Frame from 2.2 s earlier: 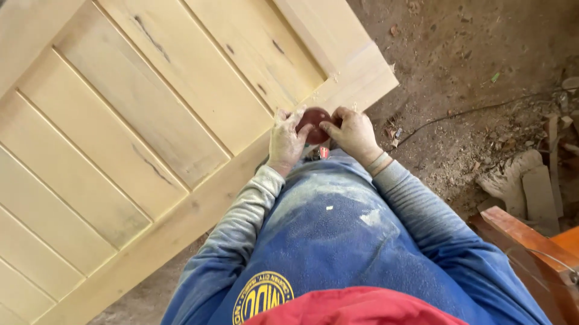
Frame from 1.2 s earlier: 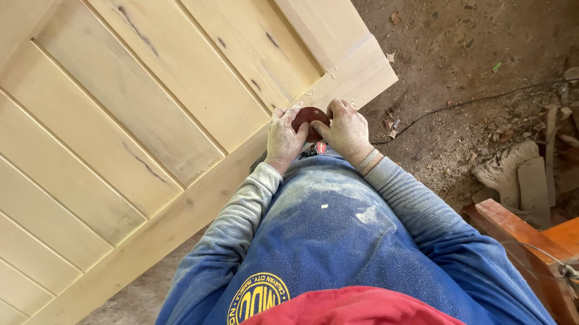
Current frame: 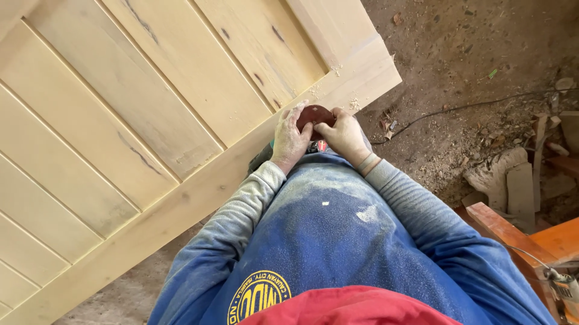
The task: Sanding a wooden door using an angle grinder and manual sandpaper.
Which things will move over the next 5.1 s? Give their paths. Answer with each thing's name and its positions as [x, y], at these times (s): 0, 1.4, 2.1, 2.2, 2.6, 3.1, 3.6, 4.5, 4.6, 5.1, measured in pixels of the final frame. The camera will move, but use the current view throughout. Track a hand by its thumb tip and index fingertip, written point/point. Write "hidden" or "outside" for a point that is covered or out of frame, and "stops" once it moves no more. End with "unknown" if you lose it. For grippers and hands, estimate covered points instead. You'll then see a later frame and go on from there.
left hand: [309, 125]/[307, 101] [311, 121]/[307, 104] [308, 120]/[301, 106] [307, 120]/[301, 103] [308, 119]/[305, 100] [303, 113]/[299, 98] [308, 118]/[300, 103] stops
right hand: [318, 124]/[327, 118] [319, 126]/[325, 117] [316, 129]/[325, 119] [316, 127]/[325, 114] [318, 125]/[325, 94] [313, 121]/[319, 93] [315, 121]/[320, 103] [320, 120]/[321, 105] stops

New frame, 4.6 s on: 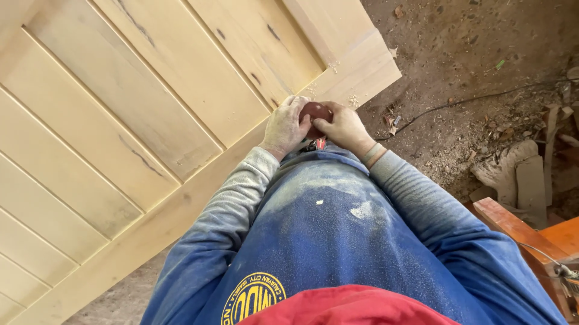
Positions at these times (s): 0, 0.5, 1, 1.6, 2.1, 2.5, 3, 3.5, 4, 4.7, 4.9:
round reddish-brown sanding disc: [316, 117] [315, 114] [315, 116] [318, 119] [316, 118] [315, 117] [314, 113] [304, 125] [321, 129] [318, 123] [320, 129]
teal and silver angle grinder: hidden hidden hidden hidden hidden hidden hidden [283, 135] [299, 124] stops
left hand: [310, 116]/[310, 99] [311, 116]/[305, 103] [309, 117]/[301, 107] [312, 118]/[309, 103] [310, 118]/[310, 99] [307, 116]/[312, 98] [311, 116]/[312, 96] [304, 147]/[303, 110] [309, 145]/[309, 116] [310, 141]/[306, 114] [312, 141]/[308, 115]
right hand: [319, 121]/[322, 105] [318, 115]/[319, 103] [318, 120]/[319, 108] [321, 119]/[326, 102] [329, 111]/[325, 96] [315, 123]/[318, 100] [318, 125]/[323, 111] [319, 136]/[319, 133] [329, 139]/[330, 138] [312, 139]/[315, 140] [323, 130]/[315, 139]

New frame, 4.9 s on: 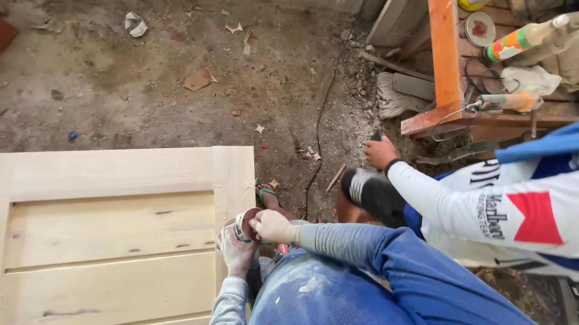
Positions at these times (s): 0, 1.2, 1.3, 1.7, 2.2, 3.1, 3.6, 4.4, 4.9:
round reddish-brown sanding disc: [252, 223] [254, 223] [257, 222] [253, 222] [261, 220] [258, 222] [260, 219] [258, 224] [248, 235]
left hand: [259, 234]/[238, 225] [264, 234]/[229, 222] [261, 231]/[227, 220] [262, 237]/[229, 223] [264, 236]/[236, 225] [265, 235]/[238, 223] [265, 233]/[241, 222] [265, 235]/[233, 219] [260, 243]/[233, 225]
right hand: [251, 223]/[255, 232] [261, 233]/[265, 230] [256, 227]/[261, 229] [258, 224]/[265, 222] [260, 220]/[265, 227] [262, 221]/[266, 219] [261, 221]/[267, 228] [255, 219]/[256, 214] [244, 216]/[245, 217]

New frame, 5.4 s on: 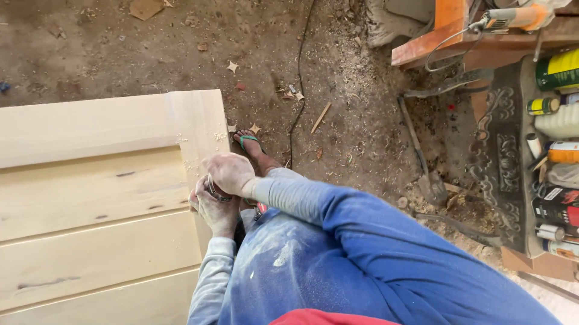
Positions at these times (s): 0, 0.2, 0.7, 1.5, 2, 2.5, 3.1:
round reddish-brown sanding disc: [218, 187] hidden hidden hidden hidden [217, 187] [237, 180]
teal and silver angle grinder: [217, 194] [219, 197] [227, 202] [224, 197] [221, 196] [225, 200] [257, 225]
left hand: [240, 188]/[206, 178] [240, 187]/[206, 173] [241, 190]/[200, 175] [242, 184]/[204, 165] [240, 186]/[202, 171] [241, 192]/[207, 183] [264, 237]/[249, 207]
right hand: [197, 184]/[198, 181] [203, 160]/[210, 164] [193, 183]/[206, 177] [203, 176]/[201, 172] [195, 183]/[207, 177] [200, 156]/[207, 163] [374, 171]/[370, 177]

